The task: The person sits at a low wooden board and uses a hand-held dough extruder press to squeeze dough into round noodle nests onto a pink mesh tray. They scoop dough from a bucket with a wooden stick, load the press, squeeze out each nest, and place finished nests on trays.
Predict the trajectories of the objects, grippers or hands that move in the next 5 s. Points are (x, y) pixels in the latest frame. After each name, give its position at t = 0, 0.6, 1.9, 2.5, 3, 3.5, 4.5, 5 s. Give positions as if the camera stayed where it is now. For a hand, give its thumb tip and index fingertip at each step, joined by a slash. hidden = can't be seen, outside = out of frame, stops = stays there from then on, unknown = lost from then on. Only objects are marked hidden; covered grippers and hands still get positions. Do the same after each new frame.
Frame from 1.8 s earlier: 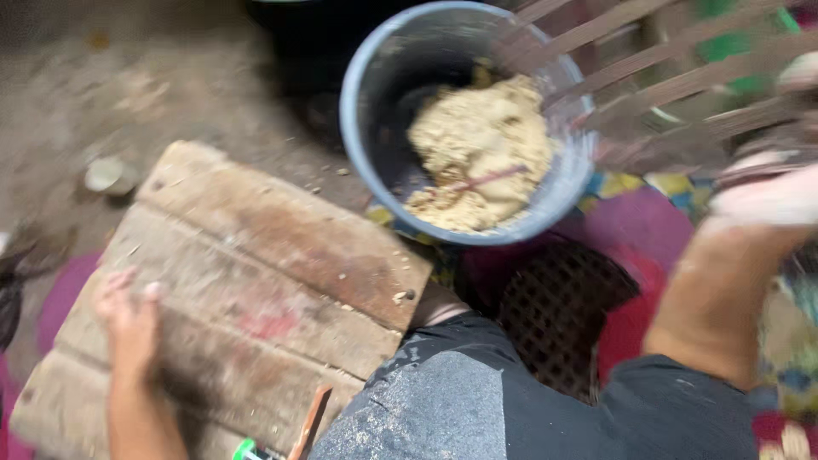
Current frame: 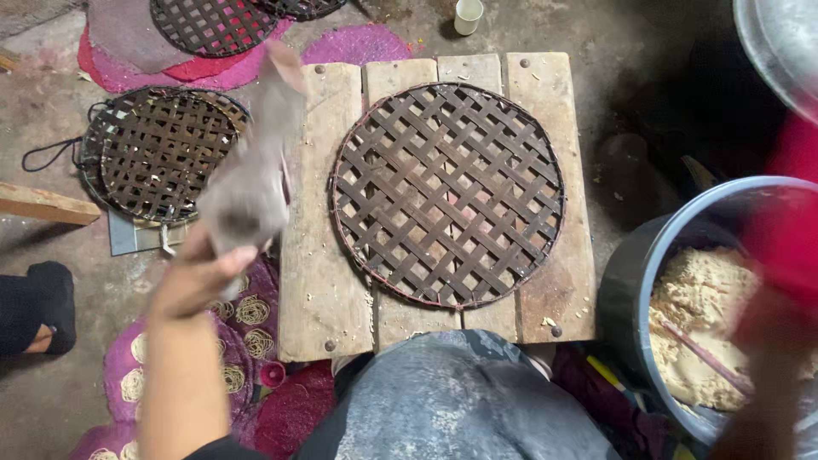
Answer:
round woven bamboo tray: (446, 195) (446, 195) (459, 196) (489, 171) (491, 178) stops
round pink mesh mat: (782, 217) (450, 192) (463, 186) (492, 172) stops
wooden dough extruder press: (249, 192) (403, 134) (668, 207) (522, 158) (451, 184) (452, 173) (488, 157) (486, 309)
left hand: (252, 257)/(261, 206) (420, 183)/(421, 172) (355, 161)/(386, 128) (404, 90)/(417, 71) (327, 124)/(355, 136) (332, 112)/(361, 129) (420, 186)/(411, 160) (467, 317)/(495, 289)
right hand: (733, 284)/(732, 270) (491, 259)/(482, 197) (627, 259)/(626, 229) (569, 202)/(545, 224) (483, 196)/(488, 213) (482, 182)/(487, 181) (506, 186)/(509, 165) (553, 319)/(545, 280)

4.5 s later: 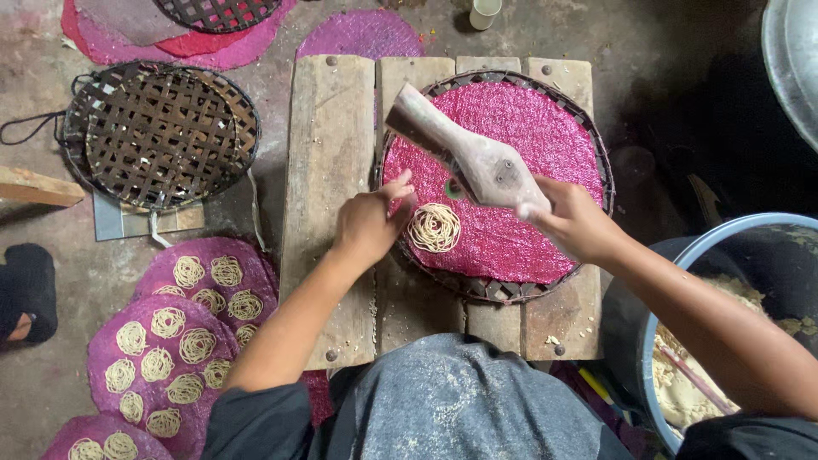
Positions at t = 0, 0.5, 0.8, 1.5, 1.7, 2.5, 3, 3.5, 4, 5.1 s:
wooden dough extruder press: (492, 171) (488, 342) (472, 257) (405, 176) (392, 181) (508, 236) (517, 229) (529, 225) (623, 262) (726, 346)
wooden dough stick: (697, 379) (697, 379) (697, 379) (697, 379) (697, 379) (697, 379) (697, 379) (697, 379) (697, 379) (674, 381)
round noodle nest: (435, 227) (435, 227) (435, 227) (429, 234) (424, 239) (612, 232) (575, 246) (530, 235) hidden hidden
left hand: (419, 197)/(411, 167) (464, 354)/(495, 325) (434, 257)/(445, 230) (403, 231)/(402, 207) (391, 237)/(393, 216) (491, 266)/(500, 222) (534, 238)/(533, 210) (537, 244)/(540, 210) (624, 273)/(645, 248) (735, 372)/(773, 333)
right hand: (510, 208)/(514, 183) (557, 376)/(547, 321) (616, 363)/(620, 330) (428, 257)/(433, 203) (437, 242)/(427, 229) (607, 251)/(598, 215) (570, 256)/(554, 236) (584, 275)/(571, 241) (655, 310)/(639, 272) (689, 393)/(678, 402)

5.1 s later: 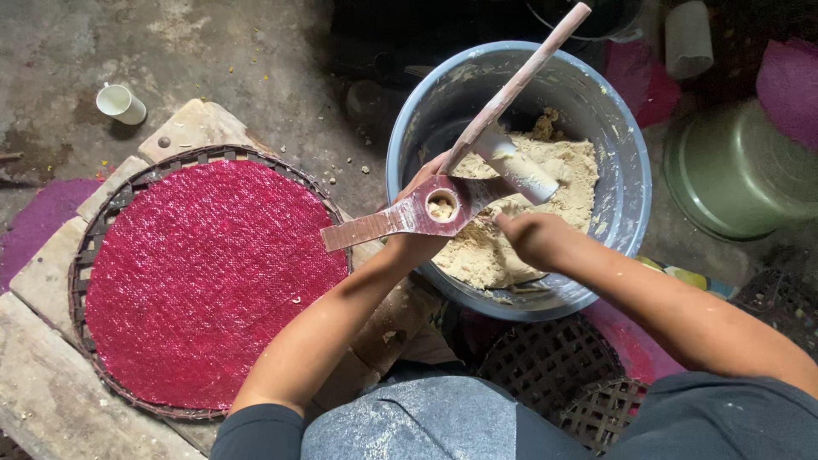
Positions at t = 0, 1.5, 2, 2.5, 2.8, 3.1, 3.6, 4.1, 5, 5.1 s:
wooden dough extruder press: (450, 194) (235, 259) (199, 260) (146, 262) (123, 257) (155, 230) (207, 252) (184, 394) (138, 339) (151, 324)
wooden dough stick: (496, 222) (234, 272) (106, 299) (67, 289) (104, 345) (141, 291) (297, 330) stops
left hand: (474, 204)/(460, 156) (263, 269)/(233, 235) (221, 275)/(202, 243) (171, 257)/(136, 233) (147, 251)/(93, 237) (174, 234)/(114, 212) (242, 286)/(234, 272) (266, 374)/(245, 351) outside outside
right hand: (507, 223)/(516, 230) (304, 246)/(305, 234) (247, 225)/(232, 217) (240, 232)/(214, 209) (242, 299)/(191, 276) (257, 256)/(226, 234) (407, 197)/(423, 134) (189, 400)/(93, 413) (259, 241)/(291, 285) (244, 238)/(285, 290)

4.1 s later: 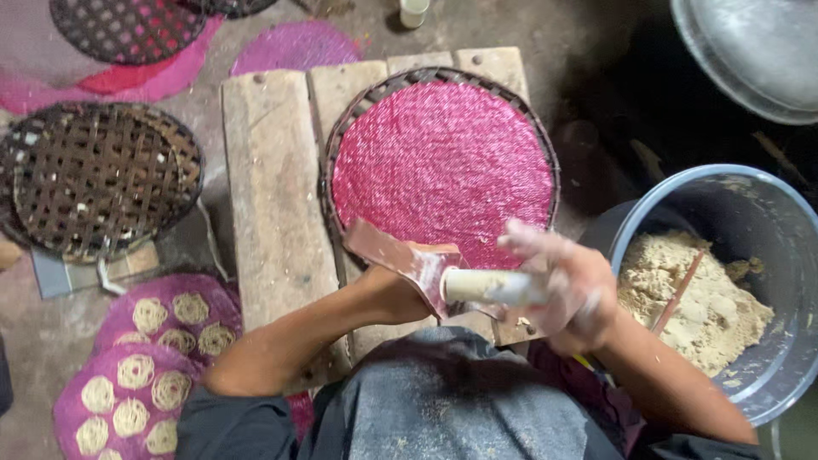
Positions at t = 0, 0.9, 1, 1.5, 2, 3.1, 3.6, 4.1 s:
wooden dough extruder press: (454, 281) (457, 223) (462, 218) (425, 187) (421, 174) (441, 157) (446, 161) (518, 148)
left hand: (461, 306)/(457, 278) (309, 193)/(369, 94) (331, 176)/(369, 108) (290, 142)/(308, 128) (300, 119)/(312, 121) (366, 207)/(359, 161) (379, 188)/(391, 176) (380, 198)/(399, 187)
right hand: (521, 300)/(587, 282) (554, 219)/(509, 258) (549, 211)/(508, 259) (481, 186)/(468, 205) (474, 182)/(478, 221) (489, 170)/(476, 198) (507, 173)/(471, 205) (587, 187)/(520, 195)

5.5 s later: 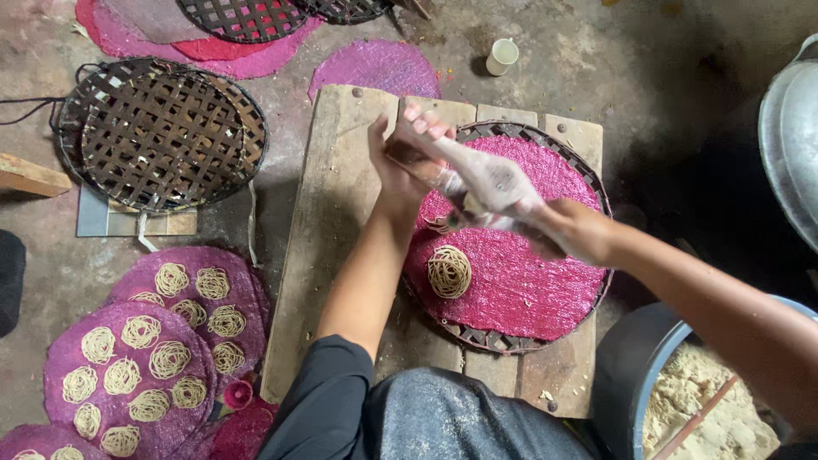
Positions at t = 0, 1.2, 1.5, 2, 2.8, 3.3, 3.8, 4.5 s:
wooden dough extruder press: (481, 188) (495, 156) (499, 191) (504, 146) (518, 124) (526, 116) (559, 148) (552, 131)
left hand: (373, 98)/(408, 106) (427, 169)/(439, 165) (400, 109)/(463, 92) (426, 46)/(454, 60) (433, 21)/(487, 24) (482, 90)/(496, 114) (495, 27)/(521, 58) (478, 20)/(509, 50)
right hand: (521, 202)/(526, 243) (526, 181)/(514, 204) (549, 197)/(524, 237) (535, 165)/(530, 199) (545, 142)/(535, 162) (551, 138)/(534, 142) (586, 160)/(570, 194) (574, 150)/(565, 163)

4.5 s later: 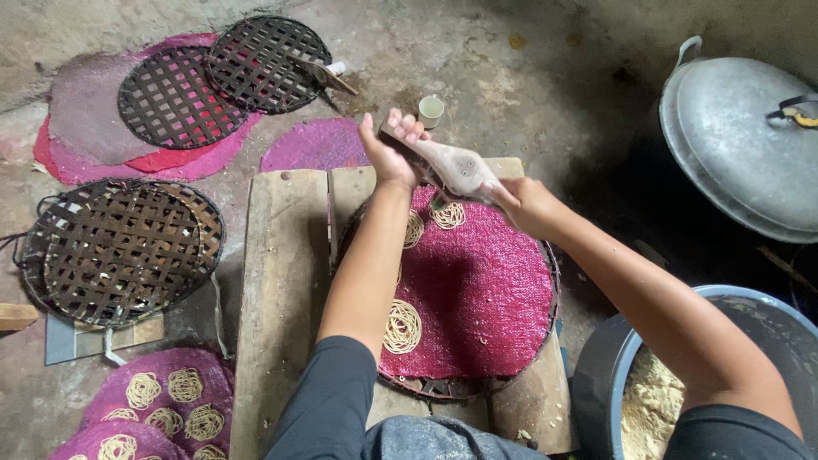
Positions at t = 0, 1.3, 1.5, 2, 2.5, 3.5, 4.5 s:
wooden dough extruder press: (458, 171) (515, 184) (486, 308) outside (556, 408) (641, 402) (666, 413)
wooden dough stick: (679, 447) (679, 447) (679, 447) (679, 447) (679, 447) outside hidden
left hand: (358, 94)/(390, 114) (466, 216)/(475, 165) (502, 348)/(496, 340) (443, 427)/(438, 420) (496, 433)/(507, 438) (622, 439)/(649, 380) (673, 436)/(688, 417)
right hand: (485, 183)/(488, 194) (531, 225)/(526, 203) (526, 364)/(551, 314) outside (671, 443)/(698, 425) outside outside

